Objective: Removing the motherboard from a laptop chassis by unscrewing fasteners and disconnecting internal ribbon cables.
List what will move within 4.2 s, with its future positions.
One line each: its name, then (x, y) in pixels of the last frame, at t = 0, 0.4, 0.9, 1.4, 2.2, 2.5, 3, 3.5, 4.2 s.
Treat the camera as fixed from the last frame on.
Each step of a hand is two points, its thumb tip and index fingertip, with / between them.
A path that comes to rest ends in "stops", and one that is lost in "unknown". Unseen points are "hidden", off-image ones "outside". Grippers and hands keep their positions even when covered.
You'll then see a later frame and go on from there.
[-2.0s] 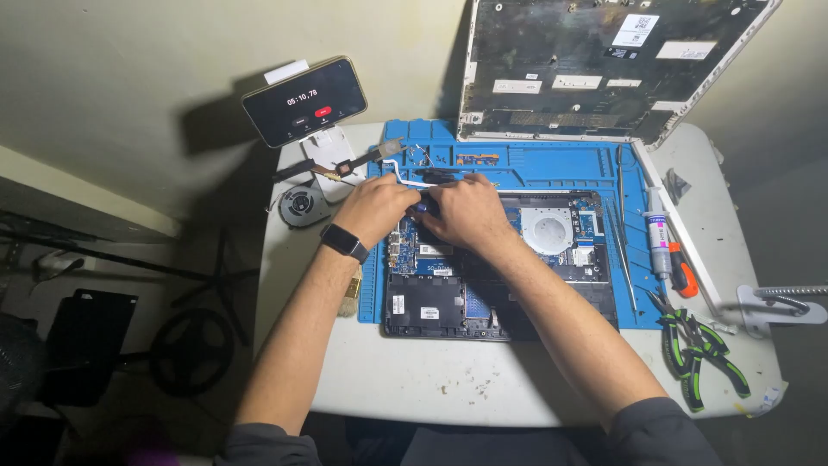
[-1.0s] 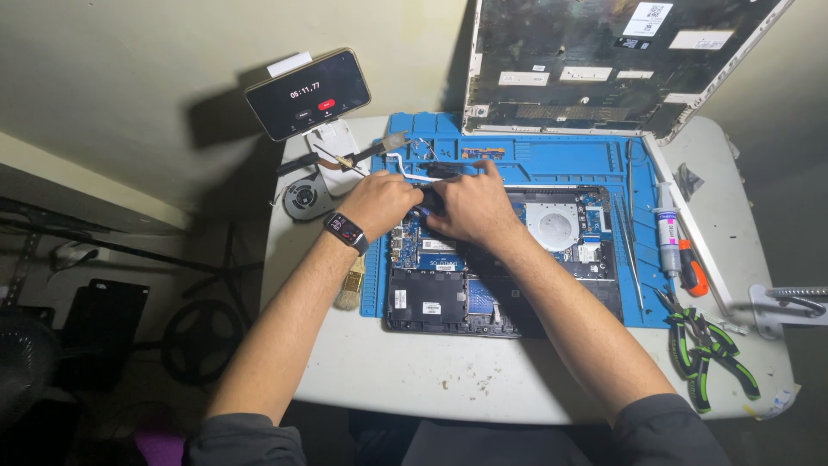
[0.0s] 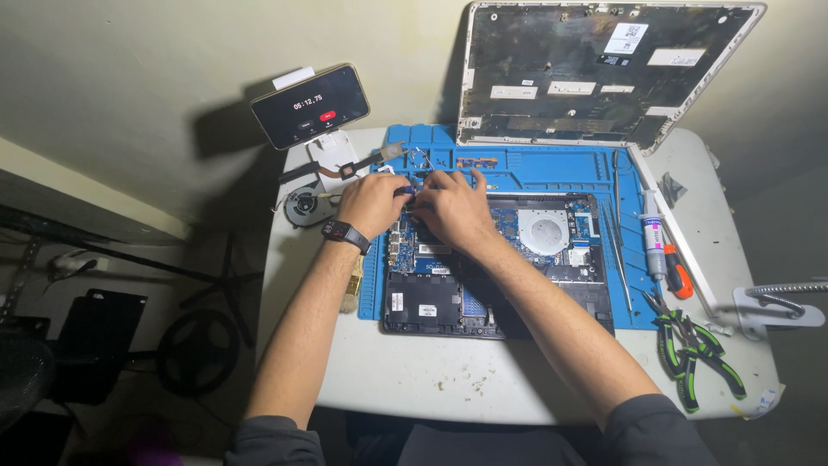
blue-handled screwdriver with yellowish tape on its shaft: (399, 192) (395, 191) (395, 191) (378, 209) (293, 207) (356, 167) (368, 159) (372, 158) (372, 152)
left hand: (400, 196)/(408, 192) (399, 200)/(403, 198) (400, 200)/(403, 199) (390, 205)/(395, 202) (256, 198)/(307, 224) (327, 142)/(358, 182) (345, 133)/(369, 175) (352, 131)/(374, 173) (356, 123)/(371, 169)

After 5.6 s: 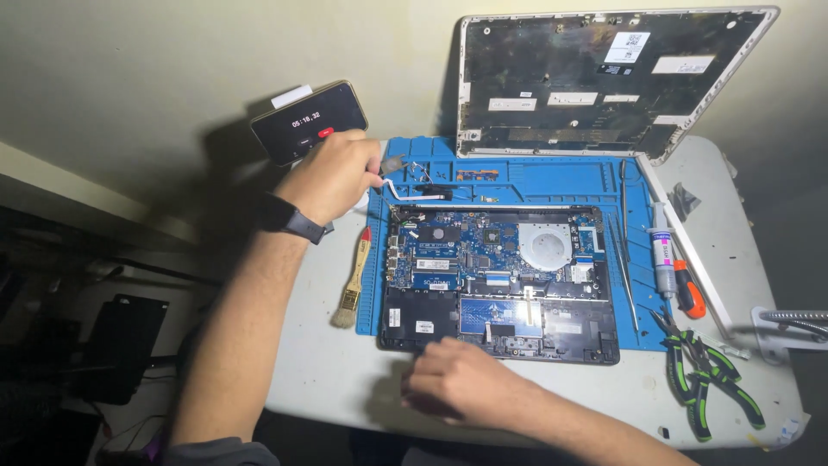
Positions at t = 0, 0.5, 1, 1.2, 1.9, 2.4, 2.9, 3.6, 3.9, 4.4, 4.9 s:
blue-handled screwdriver with yellowish tape on its shaft: (375, 177) (393, 187) (386, 187) (384, 190) (383, 192) (385, 192) hidden hidden hidden hidden (358, 201)
left hand: (376, 179)/(363, 185) (366, 170)/(377, 186) (355, 176)/(380, 187) (367, 182)/(386, 181) (365, 180)/(375, 188) (376, 199)/(381, 175) (396, 193)/(374, 187) (388, 190)/(375, 191) (357, 167)/(378, 182) (395, 188)/(373, 183) (360, 195)/(334, 195)

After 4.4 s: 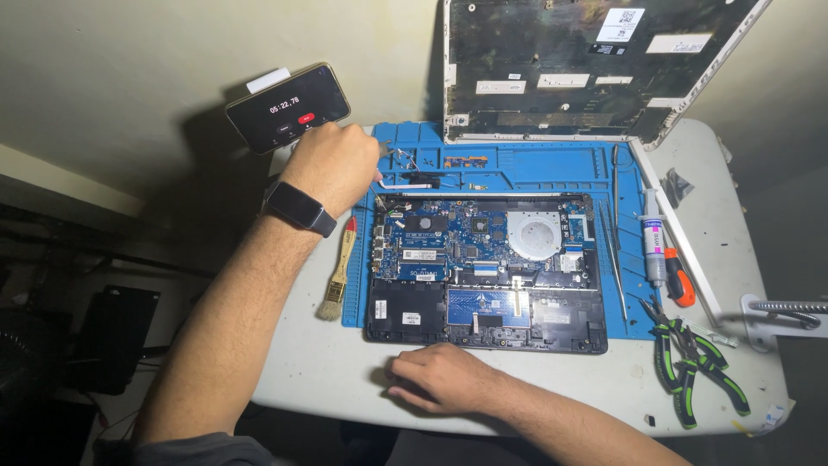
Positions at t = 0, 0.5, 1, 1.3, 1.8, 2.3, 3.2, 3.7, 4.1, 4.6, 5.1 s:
blue-handled screwdriver with yellowish tape on its shaft: hidden (338, 192) (348, 196) (346, 199) (342, 200) (347, 197) (348, 242) (409, 265) (414, 274) (421, 281) (426, 285)
left hand: (378, 178)/(354, 172) (339, 186)/(312, 186) (338, 191)/(329, 187) (337, 193)/(325, 188) (335, 192)/(322, 190) (337, 191)/(334, 182) (329, 249)/(322, 251) (393, 270)/(387, 273) (399, 268)/(392, 283) (416, 286)/(389, 312) (429, 292)/(391, 312)
right hand: (393, 391)/(398, 380) (392, 390)/(400, 382) (396, 328)/(398, 320) (400, 220)/(397, 211) (391, 207)/(385, 204) (393, 206)/(387, 202) (447, 219)/(445, 209) (487, 244)/(486, 238) (502, 250)/(502, 247) (504, 255)/(504, 255) (487, 270)/(488, 264)

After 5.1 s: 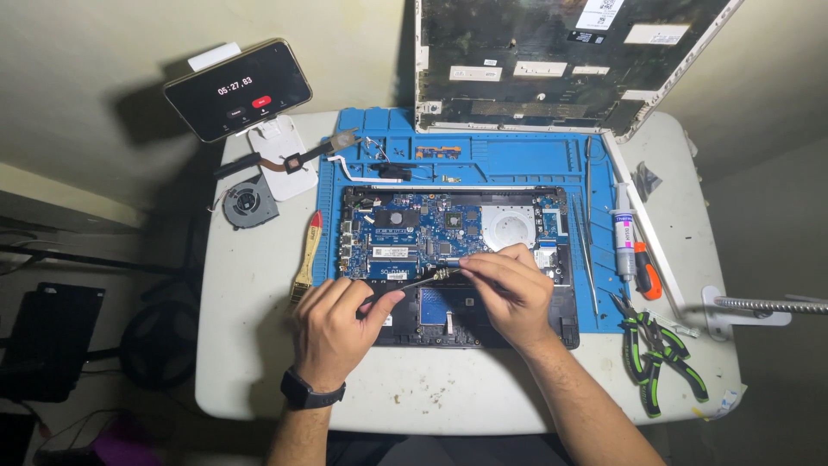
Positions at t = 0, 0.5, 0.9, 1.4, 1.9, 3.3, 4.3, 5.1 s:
blue-handled screwdriver with yellowish tape on its shaft: (399, 287) (393, 295) (390, 296) (385, 295) (271, 245) (317, 238) (339, 230) (343, 232)
left hand: (401, 294)/(361, 317) (406, 302)/(366, 303) (398, 303)/(369, 302) (392, 302)/(363, 299) (267, 253)/(262, 246) (301, 224)/(308, 227) (325, 213)/(324, 213) (308, 201)/(313, 222)
right hand: (462, 270)/(463, 264) (453, 285)/(445, 274) (448, 280)/(435, 281) (451, 277)/(438, 277) (469, 263)/(461, 258) (469, 265)/(463, 260) (418, 326)/(408, 319) (375, 389)/(375, 391)

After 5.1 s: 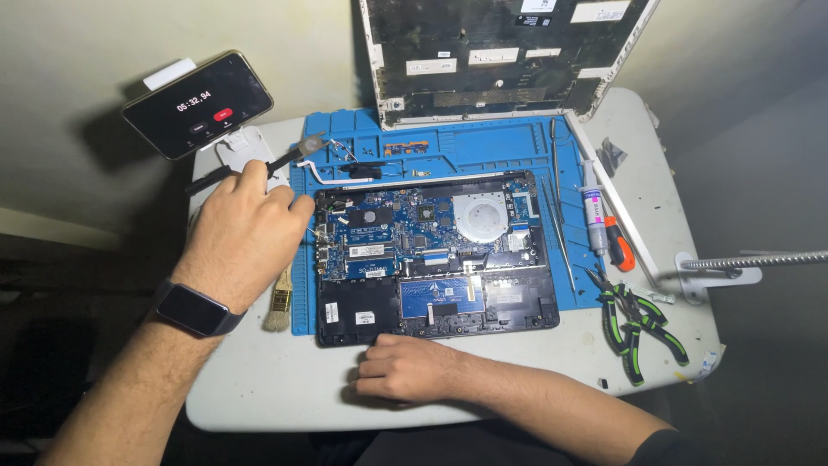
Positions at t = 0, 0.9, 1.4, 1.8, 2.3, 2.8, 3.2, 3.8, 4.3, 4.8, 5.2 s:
left hand: (273, 208)/(280, 228) (272, 209)/(282, 232) (305, 230)/(276, 229) (271, 209)/(281, 230) (272, 211)/(290, 223) (270, 213)/(282, 232) (273, 212)/(279, 227) (272, 212)/(281, 227) (277, 209)/(288, 225) (265, 212)/(274, 227) (260, 215)/(276, 227)

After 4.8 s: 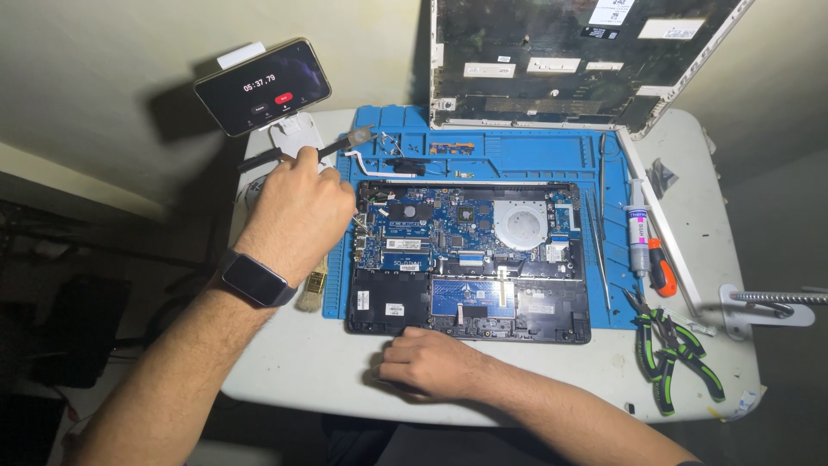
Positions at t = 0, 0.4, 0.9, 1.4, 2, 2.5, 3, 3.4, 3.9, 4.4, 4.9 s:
blue-handled screwdriver with yellowish tape on its shaft: (354, 219) (353, 220) (353, 218) (343, 220) (354, 264) (379, 275) (385, 284) (385, 289) (384, 289) (384, 287) (381, 276)
left hand: (316, 195)/(323, 210) (311, 198)/(325, 211) (321, 196)/(333, 212) (339, 211)/(310, 211) (339, 265)/(330, 266) (365, 277)/(359, 280) (382, 290)/(371, 282) (385, 296)/(375, 288) (379, 292)/(366, 294) (379, 289)/(368, 291) (369, 279)/(360, 281)
right hand: (381, 381)/(379, 376) (382, 381)/(378, 376) (384, 378)/(382, 375) (384, 379)/(384, 376) (463, 267)/(466, 254) (469, 258)/(467, 252) (456, 267)/(456, 267) (451, 270)/(452, 265) (442, 282)/(442, 274) (436, 287)/(436, 280) (470, 267)/(474, 253)

